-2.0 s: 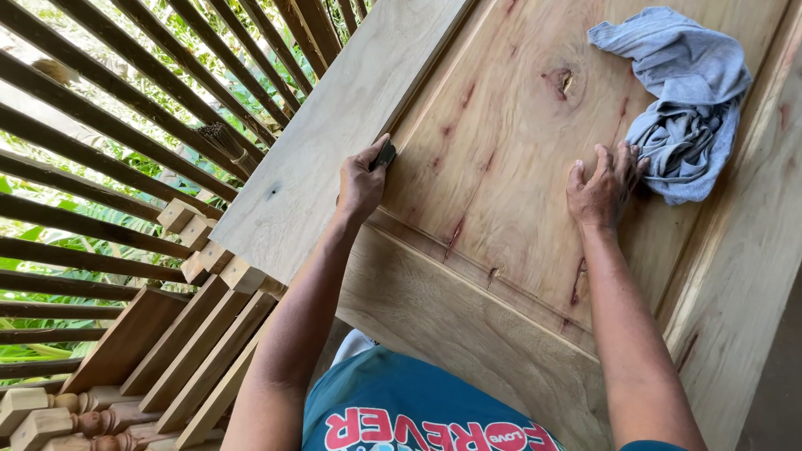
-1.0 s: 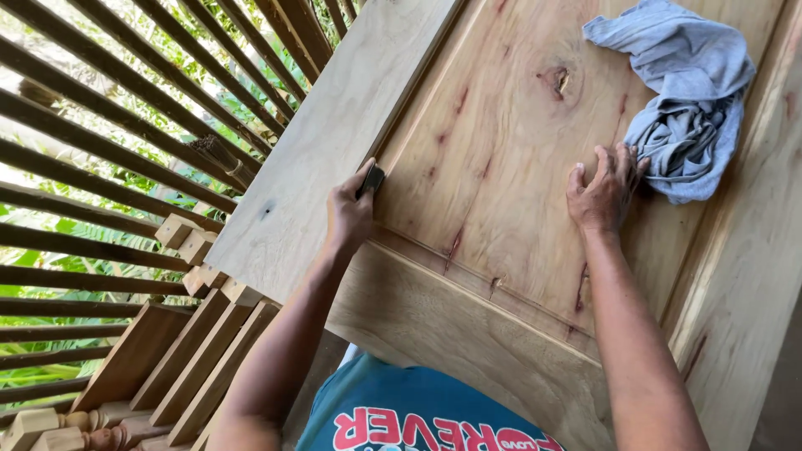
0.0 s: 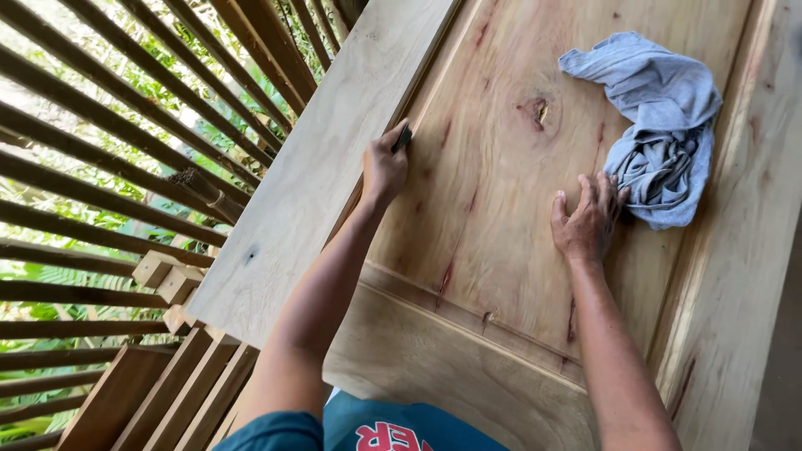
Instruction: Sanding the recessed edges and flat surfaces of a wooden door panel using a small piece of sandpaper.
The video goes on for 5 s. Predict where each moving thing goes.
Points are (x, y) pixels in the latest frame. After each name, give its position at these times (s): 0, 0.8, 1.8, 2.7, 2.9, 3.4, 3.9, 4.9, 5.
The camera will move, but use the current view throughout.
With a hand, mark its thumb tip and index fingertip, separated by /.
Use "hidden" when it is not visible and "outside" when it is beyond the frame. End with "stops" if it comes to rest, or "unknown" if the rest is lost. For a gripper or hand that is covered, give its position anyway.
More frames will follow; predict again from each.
small folded gray-green sandpaper: (402, 138) (382, 181) (417, 121) (464, 40) (474, 19) (388, 185) (427, 98) (470, 25) (465, 35)
left hand: (405, 149)/(409, 119) (382, 191)/(387, 158) (416, 127)/(426, 102) (462, 47)/(471, 21) (475, 28)/(483, 1) (390, 197)/(399, 163) (427, 108)/(435, 79) (472, 33)/(478, 6) (467, 41)/(473, 13)
right hand: (561, 195)/(583, 176) (561, 194)/(584, 176) (560, 207)/(585, 186) (564, 205)/(591, 184) (568, 207)/(595, 187) (560, 205)/(585, 184) (561, 203)/(587, 182) (566, 207)/(592, 186) (566, 207)/(593, 187)

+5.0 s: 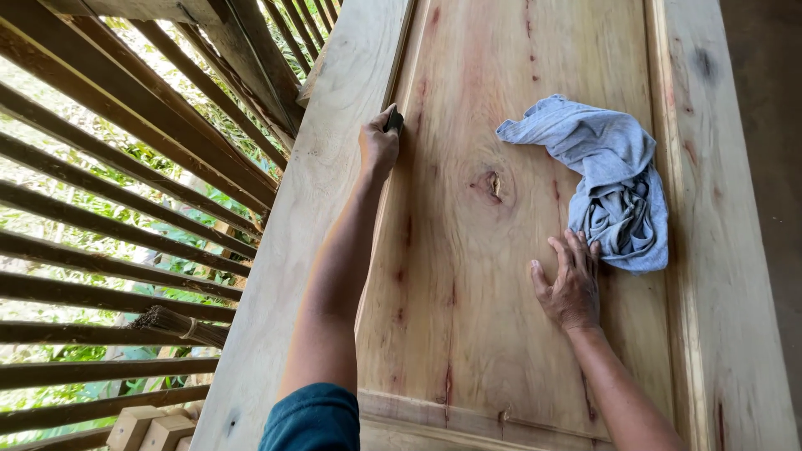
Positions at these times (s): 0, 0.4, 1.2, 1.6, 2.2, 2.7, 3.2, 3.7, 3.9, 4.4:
small folded gray-green sandpaper: (393, 121) (386, 167) (372, 286) (390, 284) (380, 281) (360, 374) (360, 391) (367, 363) (373, 357) (378, 364)
left hand: (397, 126)/(396, 102) (388, 173)/(386, 146) (376, 295)/(375, 271) (388, 304)/(379, 274) (372, 299)/(375, 280) (349, 391)/(354, 366) (347, 402)/(348, 392) (360, 377)/(354, 360) (365, 370)/(362, 353) (368, 377)/(359, 348)
right hand: (533, 263)/(552, 239) (531, 265)/(551, 241) (533, 263)/(553, 242) (535, 265)/(556, 245) (536, 266)/(555, 245) (533, 268)/(550, 246) (535, 268)/(551, 248) (523, 266)/(522, 246) (405, 311)/(389, 289) (402, 226)/(397, 203)

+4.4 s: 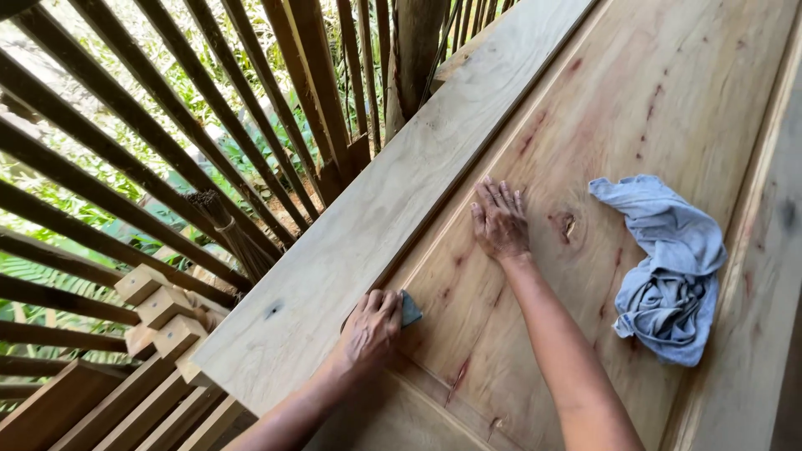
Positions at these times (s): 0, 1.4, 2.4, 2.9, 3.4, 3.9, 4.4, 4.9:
small folded gray-green sandpaper: (409, 309) (406, 295) (406, 287) (406, 284) (420, 279) (464, 229) (461, 236) (496, 184)
left hand: (395, 316)/(397, 288) (393, 299)/(396, 275) (394, 292)/(389, 268) (394, 292)/(391, 264) (407, 292)/(409, 263) (451, 235)/(449, 221) (451, 243)/(450, 226) (492, 191)/(485, 184)
right hand: (475, 205)/(479, 183) (518, 103)/(535, 86) (477, 163)/(499, 143) (501, 135)/(525, 121) (530, 222)/(546, 198) (536, 240)/(552, 212) stops

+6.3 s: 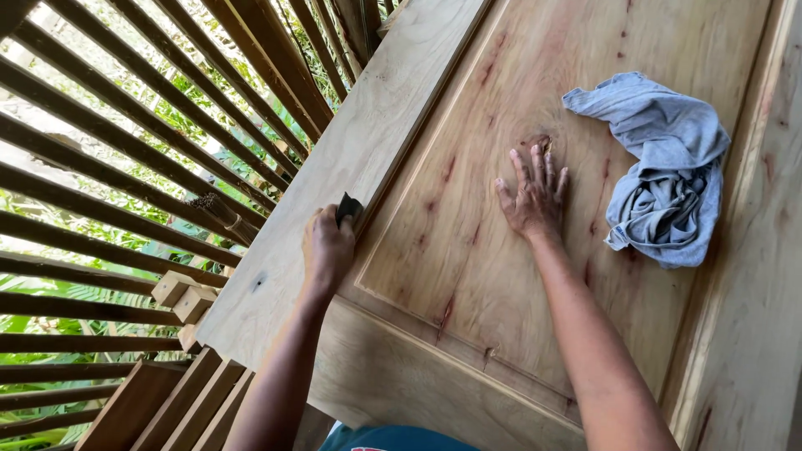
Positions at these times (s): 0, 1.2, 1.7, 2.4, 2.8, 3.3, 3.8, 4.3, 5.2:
small folded gray-green sandpaper: (348, 209) (383, 183) (383, 177) (401, 154) (394, 162) (392, 165) (423, 115) (459, 44) (453, 74)
left hand: (352, 218)/(347, 220) (389, 190)/(380, 185) (387, 186)/(376, 186) (403, 159)/(395, 162) (396, 166)/(388, 173) (392, 169)/(386, 175) (422, 125)/(415, 128) (453, 53)/(451, 57) (454, 80)/(446, 86)
right hand: (498, 181)/(514, 153) (503, 183)/(520, 154) (505, 180)/(523, 152) (506, 178)/(524, 151) (510, 172)/(530, 145) (507, 174)/(526, 147) (510, 174)/(529, 146) (510, 173)/(530, 143) (510, 178)/(529, 150)

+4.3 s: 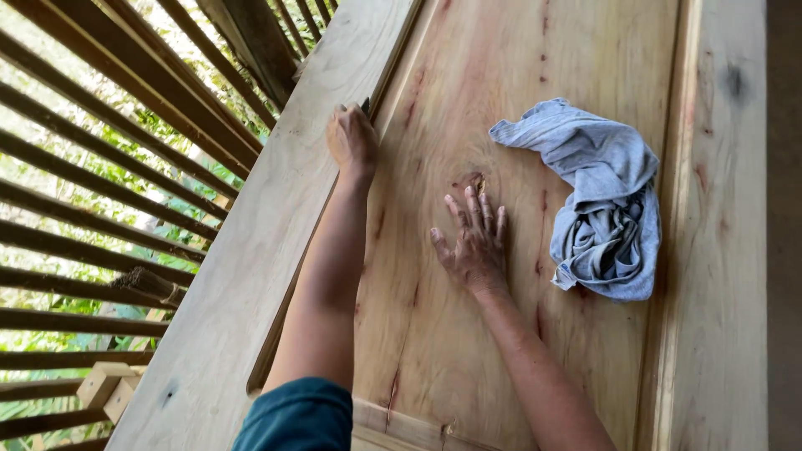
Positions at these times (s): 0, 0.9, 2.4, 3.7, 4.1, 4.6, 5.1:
small folded gray-green sandpaper: (365, 108) (358, 141) (366, 123) (365, 114) (297, 295) (307, 270) (308, 275)
left hand: (360, 117)/(359, 121) (360, 148)/(354, 153) (369, 124)/(362, 134) (366, 124)/(360, 128) (294, 311)/(288, 315) (310, 274)/(300, 280) (309, 282)/(296, 285)
right hand: (433, 232)/(448, 199) (433, 238)/(448, 206) (434, 237)/(449, 204) (437, 237)/(451, 206) (433, 243)/(446, 210) (431, 248)/(445, 215) (433, 249)/(447, 218)

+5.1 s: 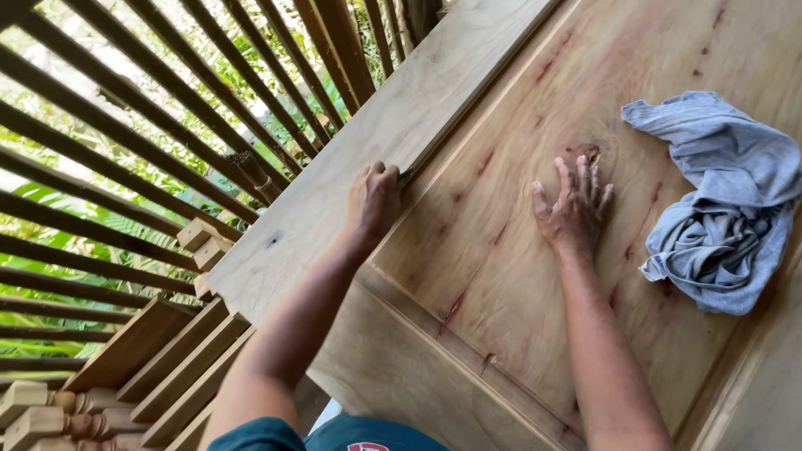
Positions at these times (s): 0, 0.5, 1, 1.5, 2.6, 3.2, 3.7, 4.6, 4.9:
small folded gray-green sandpaper: (403, 178) (341, 244) (337, 241) (344, 236) (344, 235) (350, 232) (356, 223) (364, 220) (390, 195)
left hand: (402, 185)/(390, 183) (330, 255)/(327, 254) (334, 251)/(324, 251) (330, 240)/(329, 245) (330, 241)/(328, 248) (348, 236)/(339, 238) (351, 225)/(346, 228) (362, 225)/(352, 226) (386, 198)/(378, 200)

